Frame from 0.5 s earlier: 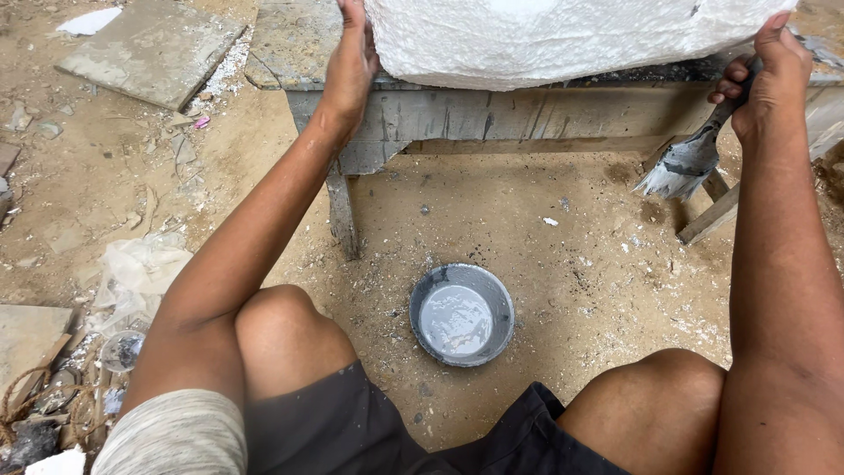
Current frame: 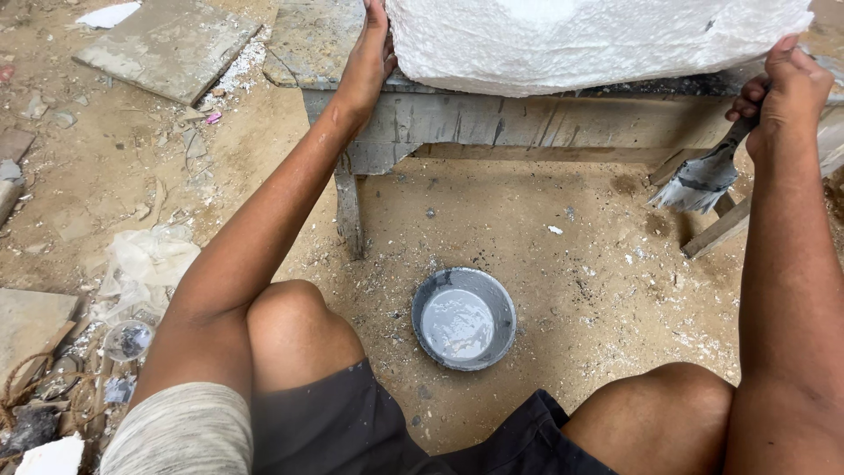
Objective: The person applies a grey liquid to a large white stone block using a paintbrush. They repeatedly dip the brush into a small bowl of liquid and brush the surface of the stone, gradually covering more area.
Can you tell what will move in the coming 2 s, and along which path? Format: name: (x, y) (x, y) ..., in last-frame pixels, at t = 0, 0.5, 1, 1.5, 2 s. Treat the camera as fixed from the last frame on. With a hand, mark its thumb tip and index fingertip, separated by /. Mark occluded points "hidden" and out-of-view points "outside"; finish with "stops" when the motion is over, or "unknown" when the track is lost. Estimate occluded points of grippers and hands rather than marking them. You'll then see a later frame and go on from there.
large white block: (587, 40) (523, 42) (476, 39) (438, 44) (423, 56)
paintbrush with dark handle: (716, 161) (710, 160) (691, 150) (670, 135) (745, 168)
left hand: (373, 3)/outside outside (306, 1)/(306, 4) (280, 22)/(300, 24) (244, 193)/(240, 144)
right hand: (788, 15)/(767, 57) (766, 38)/(763, 50) (721, 14)/(718, 41) (692, 11)/(703, 36) (679, 100)/(693, 113)

